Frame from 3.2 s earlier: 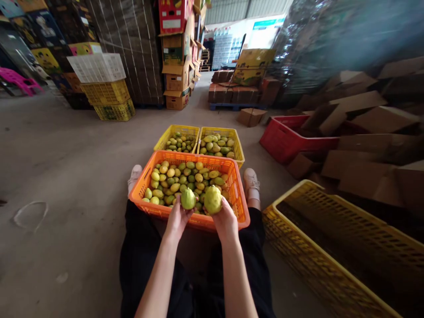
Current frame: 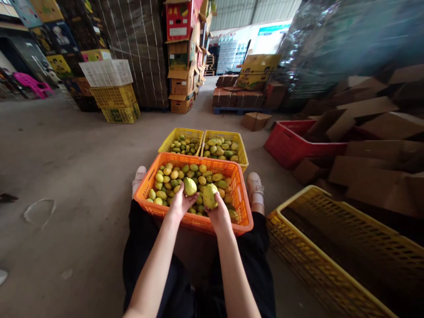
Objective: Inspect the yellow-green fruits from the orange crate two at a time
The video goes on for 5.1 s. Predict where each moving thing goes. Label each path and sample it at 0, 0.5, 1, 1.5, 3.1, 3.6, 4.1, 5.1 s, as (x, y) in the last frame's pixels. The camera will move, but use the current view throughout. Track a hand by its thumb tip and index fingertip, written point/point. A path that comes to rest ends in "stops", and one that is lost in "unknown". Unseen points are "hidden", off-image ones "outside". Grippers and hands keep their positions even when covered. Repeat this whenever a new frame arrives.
small light-green fruit: (190, 186) (187, 189) (189, 193) (188, 190) (189, 136) hidden hidden hidden
large bumpy yellow-green fruit: (210, 196) (213, 198) (211, 199) (212, 196) hidden (228, 227) hidden hidden
left hand: (183, 181)/(191, 183) (180, 182)/(191, 187) (182, 185)/(191, 191) (196, 197)/(185, 183) (175, 147)/(184, 149) (156, 231)/(167, 233) (152, 220)/(157, 219) (205, 206)/(204, 200)
right hand: (215, 192)/(212, 193) (219, 190)/(212, 191) (219, 190)/(210, 197) (204, 200)/(217, 190) unknown

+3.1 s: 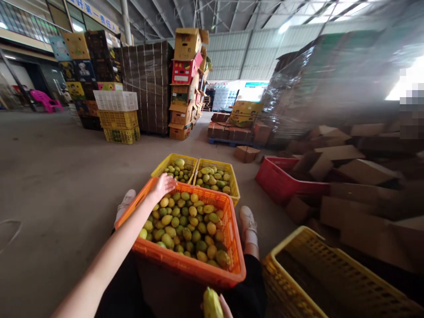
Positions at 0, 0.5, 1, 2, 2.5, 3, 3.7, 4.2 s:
yellow fruit with wrinkled green tip: hidden hidden hidden hidden (169, 202) (163, 212) (154, 227) (156, 228)
left hand: (166, 174)/(174, 176) (131, 272)/(144, 276) (129, 256)/(136, 255) (193, 241)/(192, 233) (167, 198)/(173, 205) unknown

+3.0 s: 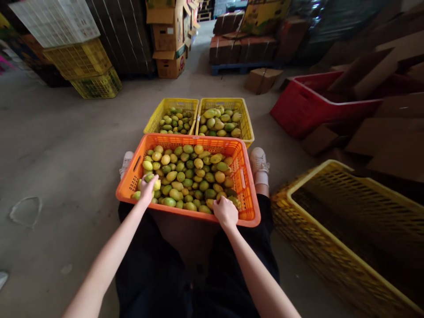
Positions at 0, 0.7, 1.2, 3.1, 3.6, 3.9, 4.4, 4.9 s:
yellow fruit with wrinkled green tip: (165, 174) (159, 189) (161, 190) (177, 204) (176, 211) (178, 213) (182, 218) (178, 218)
large bumpy green fruit: hidden hidden hidden (205, 206) (203, 211) (202, 214) (201, 221) (212, 215)
right hand: (217, 200)/(217, 203) (210, 200)/(213, 195) (190, 167)/(191, 164) (209, 211)/(204, 200) unknown

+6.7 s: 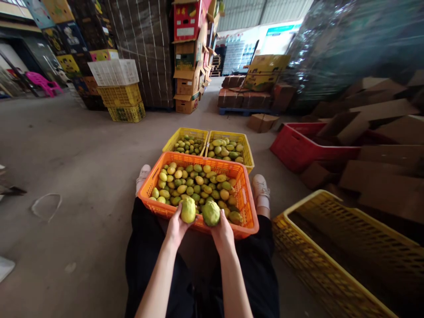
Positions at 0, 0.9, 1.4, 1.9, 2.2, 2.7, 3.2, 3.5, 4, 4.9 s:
yellow fruit with wrinkled green tip: (188, 210) (181, 211) (184, 213) (185, 214) (184, 214) (185, 215) (182, 219) (185, 219) (175, 213) (189, 184)
large bumpy green fruit: (211, 213) (216, 220) (215, 220) (214, 218) (215, 218) (213, 217) (226, 222) (240, 226) (221, 227) (221, 184)
left hand: (183, 202)/(191, 202) (175, 202)/(186, 201) (180, 202)/(185, 202) (179, 203)/(186, 203) (179, 205)/(187, 204) (180, 204)/(185, 205) (176, 208)/(180, 208) (181, 209)/(188, 206) (170, 203)/(180, 202) (187, 173)/(195, 176)
right hand: (221, 209)/(212, 204) (223, 208)/(215, 209) (218, 209)/(215, 209) (223, 210)/(216, 209) (218, 211)/(218, 209) (221, 209)/(215, 207) (233, 210)/(228, 209) (247, 215)/(240, 214) (226, 214)/(219, 215) (221, 174)/(218, 177)

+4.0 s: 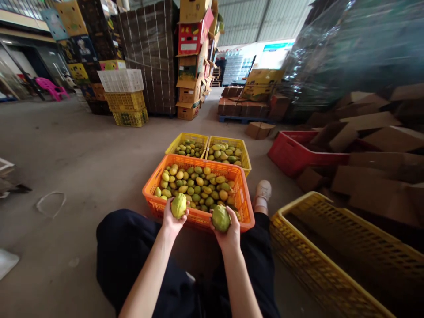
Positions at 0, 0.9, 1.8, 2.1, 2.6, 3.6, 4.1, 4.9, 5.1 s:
yellow fruit with wrinkled green tip: (179, 206) (191, 181) (195, 170) (198, 171) (201, 173) (202, 171) (190, 171) (175, 177) (180, 176)
large bumpy green fruit: (221, 218) (220, 182) (219, 175) (219, 176) (220, 176) (218, 175) (209, 170) (201, 176) (203, 178)
left hand: (175, 197)/(183, 196) (190, 171)/(197, 175) (191, 163)/(196, 158) (195, 164)/(198, 159) (198, 167)/(202, 161) (198, 166)/(205, 166) (194, 176)/(190, 164) (172, 170)/(178, 169) (176, 169)/(181, 170)
right hand: (225, 206)/(219, 207) (220, 173)/(218, 176) (225, 167)/(218, 168) (223, 169)/(217, 167) (225, 168)/(220, 165) (223, 171)/(220, 169) (204, 177)/(212, 163) (205, 174)/(202, 171) (207, 175)/(203, 174)

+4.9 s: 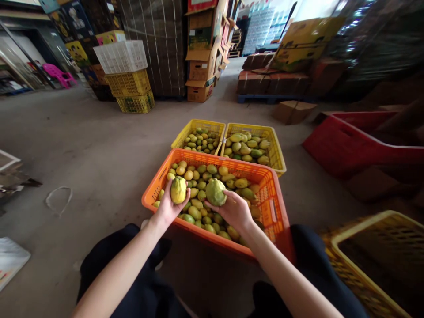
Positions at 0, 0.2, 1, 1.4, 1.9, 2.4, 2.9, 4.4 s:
yellow fruit with wrinkled green tip: (178, 190) (184, 190) (185, 192) (187, 192) (188, 192) (188, 194) (189, 193) (234, 228)
large bumpy green fruit: (216, 193) (218, 195) (219, 197) (220, 199) (221, 199) (227, 199) (226, 201) (281, 198)
left hand: (173, 180)/(182, 179) (179, 180)/(187, 181) (180, 183)/(188, 182) (182, 180)/(187, 183) (183, 183)/(191, 182) (182, 183)/(190, 181) (185, 181)/(197, 179) (238, 222)/(246, 222)

